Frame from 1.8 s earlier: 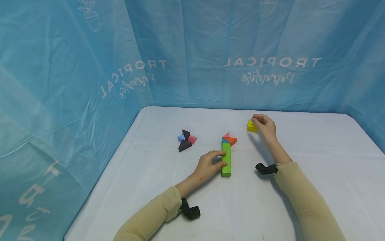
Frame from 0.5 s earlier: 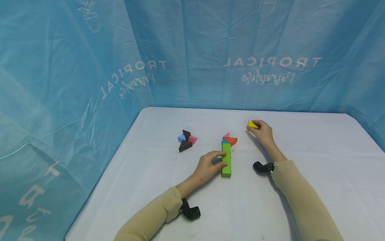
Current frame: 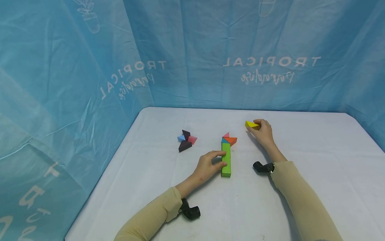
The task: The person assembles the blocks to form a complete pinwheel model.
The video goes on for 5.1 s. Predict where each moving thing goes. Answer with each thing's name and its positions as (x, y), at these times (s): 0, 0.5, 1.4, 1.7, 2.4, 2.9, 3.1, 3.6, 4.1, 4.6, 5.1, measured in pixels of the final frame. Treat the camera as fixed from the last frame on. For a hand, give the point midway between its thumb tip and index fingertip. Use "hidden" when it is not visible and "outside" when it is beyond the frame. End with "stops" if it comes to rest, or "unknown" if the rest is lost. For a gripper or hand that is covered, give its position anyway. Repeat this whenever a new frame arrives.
yellow triangular block: (251, 125) (249, 126) (248, 127) (249, 127) (244, 123) (226, 127) (225, 128) (225, 129) stops
right hand: (247, 125) (247, 125) (248, 125) (248, 126) (243, 121) (225, 124) (223, 125) (223, 128) (221, 124) (219, 127) (218, 124)

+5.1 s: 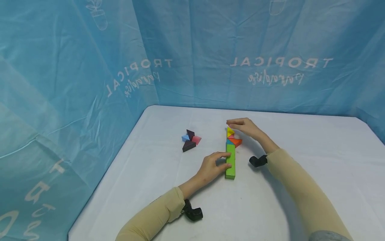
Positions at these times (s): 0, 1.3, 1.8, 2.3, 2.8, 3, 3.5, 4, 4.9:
light blue triangular block: (185, 138) (185, 138) (185, 138) (185, 138) (186, 138) (187, 137) (186, 132) (200, 125) (223, 133)
left hand: (226, 159) (227, 159) (220, 150) (181, 130) (184, 137) (184, 137) (184, 130) (198, 123) (221, 132)
right hand: (224, 124) (229, 156) stops

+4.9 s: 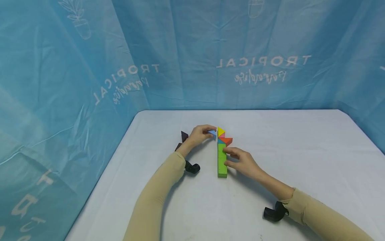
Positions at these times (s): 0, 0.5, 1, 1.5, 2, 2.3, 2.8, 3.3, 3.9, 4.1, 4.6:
dark brown triangular block: (178, 147) (178, 147) (178, 147) (178, 147) (178, 147) (178, 147) (178, 147) (178, 148) (178, 148) (178, 147) (175, 139)
left hand: (211, 132) (210, 133) (209, 132) (210, 132) (200, 122) (185, 123) (175, 138) (174, 146) (175, 147) (175, 147) (172, 137)

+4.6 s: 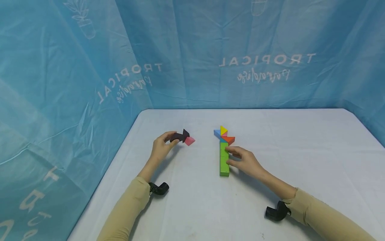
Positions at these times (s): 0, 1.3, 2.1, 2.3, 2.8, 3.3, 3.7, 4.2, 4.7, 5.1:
dark brown triangular block: (177, 137) (209, 135) (212, 136) stops
left hand: (175, 136) (206, 133) (209, 134) (209, 133) (210, 132) (196, 127) (189, 135) (187, 136) (184, 133) (181, 134)

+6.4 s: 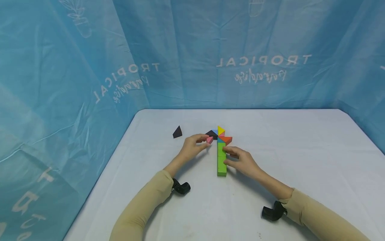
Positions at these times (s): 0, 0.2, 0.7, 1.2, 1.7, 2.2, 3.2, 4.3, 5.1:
left hand: (205, 141) (205, 143) (203, 143) (206, 141) (209, 139) (208, 138) (176, 128) (173, 129) (171, 133)

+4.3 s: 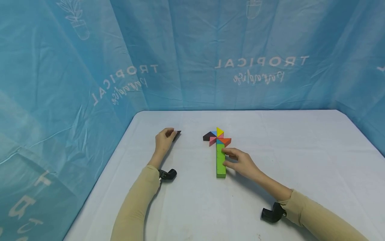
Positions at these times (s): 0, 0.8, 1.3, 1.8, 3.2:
dark purple triangular block: (176, 135) (173, 132) (194, 131) (211, 140) hidden
left hand: (172, 130) (170, 134) (190, 132) (206, 142) unknown

